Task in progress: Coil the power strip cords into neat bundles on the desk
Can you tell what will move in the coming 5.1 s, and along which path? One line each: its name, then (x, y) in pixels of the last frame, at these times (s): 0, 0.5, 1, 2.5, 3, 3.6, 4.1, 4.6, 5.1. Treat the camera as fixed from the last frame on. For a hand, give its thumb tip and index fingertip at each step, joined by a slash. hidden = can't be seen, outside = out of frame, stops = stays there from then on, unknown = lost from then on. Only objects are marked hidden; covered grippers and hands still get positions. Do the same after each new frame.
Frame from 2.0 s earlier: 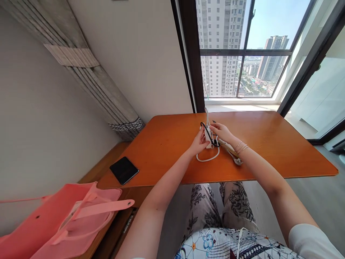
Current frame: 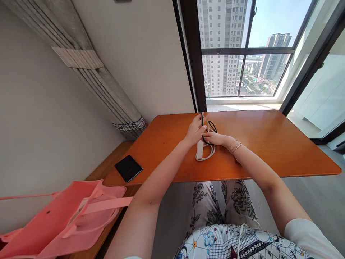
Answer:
yellow power strip with black cord: (218, 142) (229, 144) (268, 99) (220, 150) (205, 147) (207, 138) (205, 155) (211, 151) (209, 144)
left hand: (205, 126)/(210, 116) (204, 119)/(207, 110) (196, 105)/(198, 112) (226, 102)/(228, 112) (209, 117)/(207, 125) (217, 124)/(226, 108) (222, 124)/(217, 130) (204, 100)/(207, 107) (223, 124)/(223, 122)
right hand: (201, 139)/(203, 142) (223, 146)/(224, 136) (267, 90)/(265, 89) (230, 102)/(227, 110) (259, 80)/(255, 87) (225, 130)/(222, 130) (226, 128)/(226, 120) (222, 133)/(219, 128) (223, 129)/(221, 128)

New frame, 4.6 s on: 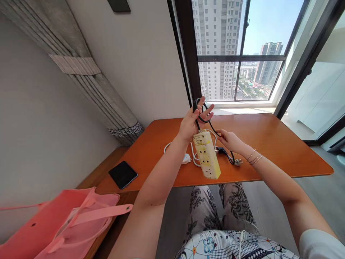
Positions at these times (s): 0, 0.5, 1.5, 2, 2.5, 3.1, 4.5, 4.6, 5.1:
yellow power strip with black cord: (207, 155) (206, 148) (207, 146) (207, 156) (206, 171) (207, 162) (228, 140) (229, 139) (226, 138)
left hand: (199, 106)/(203, 112) (219, 128)/(219, 126) (218, 128)/(219, 115) (214, 129)/(217, 133) (220, 132)/(210, 144) (219, 128)/(216, 121) (212, 126)/(212, 131) (216, 128)/(215, 134) (198, 115)/(205, 124)
right hand: (218, 137)/(215, 132) (219, 133)/(217, 132) (220, 142)/(214, 136) (220, 148)/(211, 139) (218, 120)/(212, 118) (217, 131)/(215, 128) (235, 133)/(236, 135) (237, 130)/(239, 133) (235, 133)/(232, 136)

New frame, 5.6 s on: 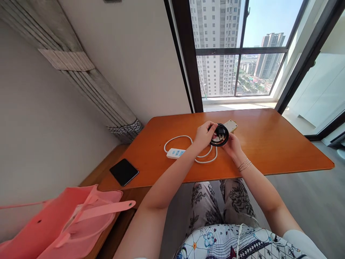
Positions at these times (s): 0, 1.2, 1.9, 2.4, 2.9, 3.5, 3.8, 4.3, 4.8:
yellow power strip with black cord: (226, 129) (230, 133) (256, 123) hidden hidden (257, 121) stops
left hand: (220, 124)/(217, 129) (219, 128)/(221, 133) (215, 141)/(214, 141) (211, 143)/(210, 143) (209, 142)/(208, 143) (207, 141)/(206, 141) stops

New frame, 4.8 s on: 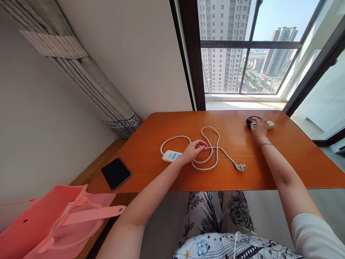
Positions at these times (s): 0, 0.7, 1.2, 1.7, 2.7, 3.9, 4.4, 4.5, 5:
white power strip with white cord: (172, 156) (173, 158) (179, 159) (170, 169) (172, 177) (174, 157) stops
left hand: (206, 146)/(206, 146) (203, 163)/(205, 158) (178, 138)/(179, 141) (198, 156)/(201, 156) (198, 166)/(203, 171) (218, 151)/(218, 153) stops
right hand: (251, 124)/(252, 120) (230, 166)/(232, 158) unknown

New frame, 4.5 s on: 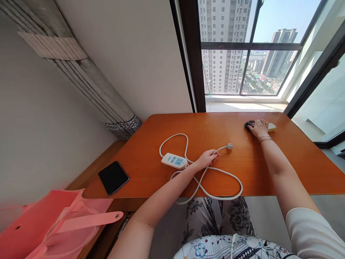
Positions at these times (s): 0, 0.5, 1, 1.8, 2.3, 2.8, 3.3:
yellow power strip with black cord: (266, 127) (266, 128) (261, 129) (253, 132) (243, 145) (234, 153) (232, 152)
left hand: (218, 156)/(219, 157) (218, 156)/(219, 157) (218, 156)/(219, 157) (220, 157)/(219, 157) (233, 135)/(227, 132) (225, 127)/(225, 132) (238, 145)/(225, 138)
right hand: (248, 125)/(254, 123) (249, 132)/(251, 125) (256, 133)/(250, 126) (254, 122)/(253, 122) (245, 134)/(240, 132) (234, 137)/(233, 136) (238, 133)/(235, 135)

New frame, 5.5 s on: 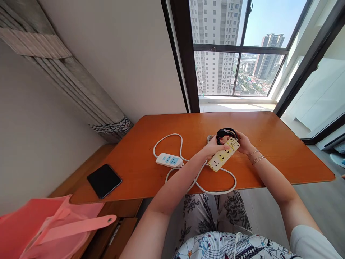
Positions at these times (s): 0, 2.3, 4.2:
yellow power strip with black cord: (223, 154) hidden (257, 132)
left hand: (231, 147)/(223, 139) (212, 152)/(213, 151) (187, 136)/(191, 139)

